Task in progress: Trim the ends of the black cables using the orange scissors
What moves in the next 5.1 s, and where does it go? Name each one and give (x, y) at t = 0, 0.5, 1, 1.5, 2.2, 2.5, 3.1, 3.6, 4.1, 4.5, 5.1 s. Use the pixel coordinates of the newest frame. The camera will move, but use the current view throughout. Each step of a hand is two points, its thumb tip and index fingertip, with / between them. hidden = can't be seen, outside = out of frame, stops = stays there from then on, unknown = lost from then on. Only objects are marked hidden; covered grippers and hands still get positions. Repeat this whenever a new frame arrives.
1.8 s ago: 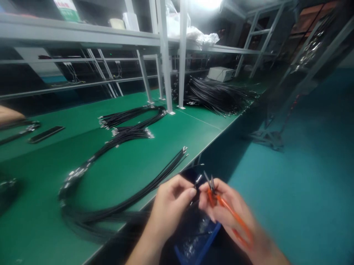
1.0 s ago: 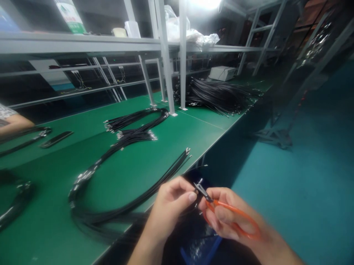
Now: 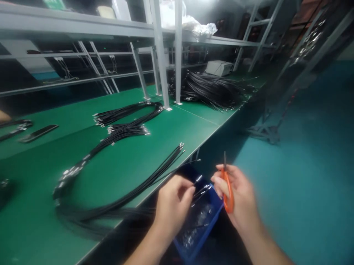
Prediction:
orange scissors: (227, 185) (215, 195) (219, 205) (214, 201) (194, 194) (204, 188) (226, 188) (220, 176) (215, 188) (213, 191) (207, 191)
black cables with stripped ends: (194, 187) (200, 185) (188, 180) (191, 185) (155, 182) (148, 184) (201, 177) (196, 189) (196, 186) (196, 188) (193, 184)
left hand: (187, 188)/(188, 192) (191, 189)/(194, 194) (182, 183)/(184, 187) (184, 188)/(186, 190) (153, 187)/(157, 187) (142, 184)/(144, 185) (198, 180)/(198, 183) (192, 191)/(194, 195) (192, 189)/(190, 193) (191, 192)/(195, 197) (190, 187)/(189, 187)
right hand: (209, 177)/(215, 168) (197, 189)/(204, 178) (209, 215)/(201, 204) (200, 203)/(196, 200) (187, 189)/(187, 185) (194, 180)/(197, 174) (210, 177)/(214, 171) (204, 167)/(210, 163) (198, 179)/(205, 172) (194, 181)/(205, 175) (191, 182)/(198, 176)

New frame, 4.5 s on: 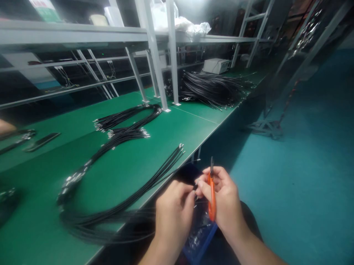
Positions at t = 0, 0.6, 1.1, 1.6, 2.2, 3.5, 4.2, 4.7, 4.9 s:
orange scissors: (212, 191) (206, 191) (206, 191) (205, 193) (205, 189) (199, 197) (201, 196) (197, 195) (202, 195)
black cables with stripped ends: (195, 189) (192, 185) (186, 186) (187, 187) (187, 186) (187, 184) (182, 183) (185, 185) (180, 182)
left hand: (191, 193)/(194, 197) (189, 188)/(188, 188) (183, 182)/(183, 188) (185, 183)/(185, 187) (185, 191)/(184, 195) (185, 185)/(183, 185) (173, 184)/(182, 179) (184, 189)/(184, 193) (178, 186)/(177, 189)
right hand: (193, 182)/(203, 176) (189, 183)/(197, 177) (189, 186)/(195, 179) (188, 187)/(192, 179) (190, 182)/(195, 176) (186, 187)/(192, 180) (189, 188)/(194, 181) (185, 188)/(189, 181) (191, 192)/(194, 182)

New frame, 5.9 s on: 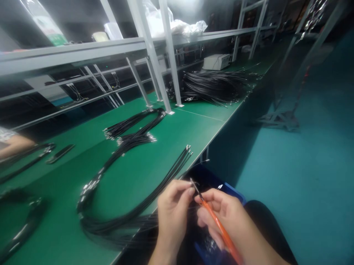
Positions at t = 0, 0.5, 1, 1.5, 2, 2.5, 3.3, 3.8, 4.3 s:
orange scissors: (213, 216) (218, 216) (214, 219) (217, 221) (217, 217) (234, 198) (242, 186) (233, 189) (223, 192)
black cables with stripped ends: (192, 186) (193, 185) (194, 187) (194, 187) (195, 188) (212, 196) (216, 173) (214, 191) (207, 190)
left hand: (189, 191)/(191, 191) (190, 190)/(192, 189) (189, 192)/(191, 193) (189, 191)/(192, 191) (190, 192)/(194, 193) (207, 203)/(210, 204) (208, 177)/(212, 177) (212, 196)/(214, 201) (205, 194)/(205, 190)
right hand: (190, 212)/(192, 207) (196, 211)/(198, 210) (192, 215)/(196, 212) (195, 224)/(198, 217) (196, 210)/(199, 215) (212, 190)/(216, 181) (222, 177)/(230, 171) (215, 180)/(223, 172) (208, 187)/(212, 178)

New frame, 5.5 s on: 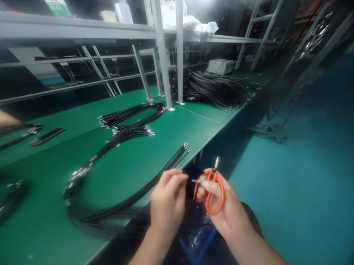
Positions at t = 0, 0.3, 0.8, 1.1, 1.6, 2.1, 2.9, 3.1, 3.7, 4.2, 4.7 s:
orange scissors: (212, 188) (211, 187) (211, 186) (210, 191) (211, 195) (210, 214) (213, 213) (211, 217) (211, 216) (215, 190) (213, 190)
black cables with stripped ends: (190, 182) (196, 185) (195, 184) (194, 183) (190, 183) (190, 183) (193, 183) (191, 184) (193, 185) (200, 188) (198, 188)
left hand: (181, 184)/(189, 181) (195, 189)/(194, 190) (192, 189)/(192, 193) (194, 188)/(193, 193) (189, 186)/(187, 190) (188, 186)/(187, 187) (191, 189)/(190, 189) (189, 188)/(189, 189) (189, 189)/(190, 192) (195, 192)/(196, 197) (197, 191)/(196, 199)
right hand: (200, 181)/(206, 174) (197, 182)/(201, 172) (195, 179)/(203, 171) (195, 184)/(202, 173) (199, 192)/(204, 179) (186, 210)/(190, 207) (191, 203)/(193, 206) (191, 217)/(193, 211) (188, 211)/(193, 209) (198, 177)/(206, 171) (196, 187)/(203, 175)

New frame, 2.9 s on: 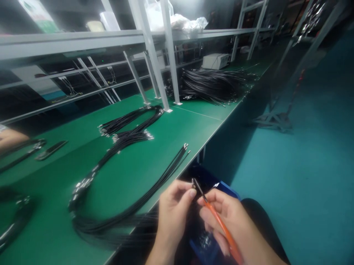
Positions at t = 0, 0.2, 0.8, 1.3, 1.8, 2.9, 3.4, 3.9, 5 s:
orange scissors: (216, 216) (215, 221) (215, 219) (216, 192) (214, 193) (221, 199) (227, 210) (219, 208) (235, 198)
black cables with stripped ends: (194, 186) (192, 187) (194, 188) (201, 191) (199, 190) (201, 191) (193, 189) (192, 191) (200, 189)
left hand: (192, 192)/(191, 192) (190, 191)/(190, 192) (190, 193)/(191, 196) (196, 195)/(198, 200) (198, 194)/(198, 202) (197, 196)/(197, 205) (192, 196)/(188, 203) (191, 197)/(185, 204) (200, 197)/(200, 200)
right hand: (193, 207)/(196, 210) (194, 222)/(196, 215) (191, 215)/(196, 213) (198, 180)/(205, 172) (196, 191)/(203, 177) (200, 186)/(207, 178) (210, 219)/(201, 208) (212, 216)/(200, 215) (208, 198)/(209, 186)

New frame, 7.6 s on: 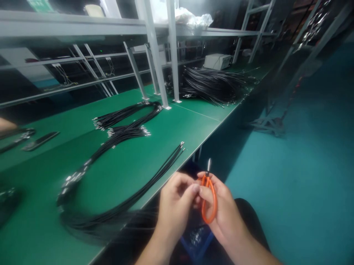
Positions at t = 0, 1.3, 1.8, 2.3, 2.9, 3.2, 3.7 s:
orange scissors: (209, 193) (204, 188) (208, 181) (213, 186) (202, 194) (213, 210) (204, 212)
black cables with stripped ends: (197, 185) (186, 182) (190, 181) (189, 182) (189, 185) (182, 179) (188, 184)
left hand: (195, 186)/(193, 190) (179, 184)/(184, 182) (187, 186)/(187, 190) (188, 188)/(186, 192) (187, 189)/(185, 193) (181, 183)/(179, 185) (186, 188)/(184, 188)
right hand: (193, 185)/(198, 178) (191, 180)/(195, 173) (192, 172)/(198, 165) (195, 179)/(203, 167) (191, 189)/(193, 177) (192, 213)/(195, 192) (181, 207)/(189, 203)

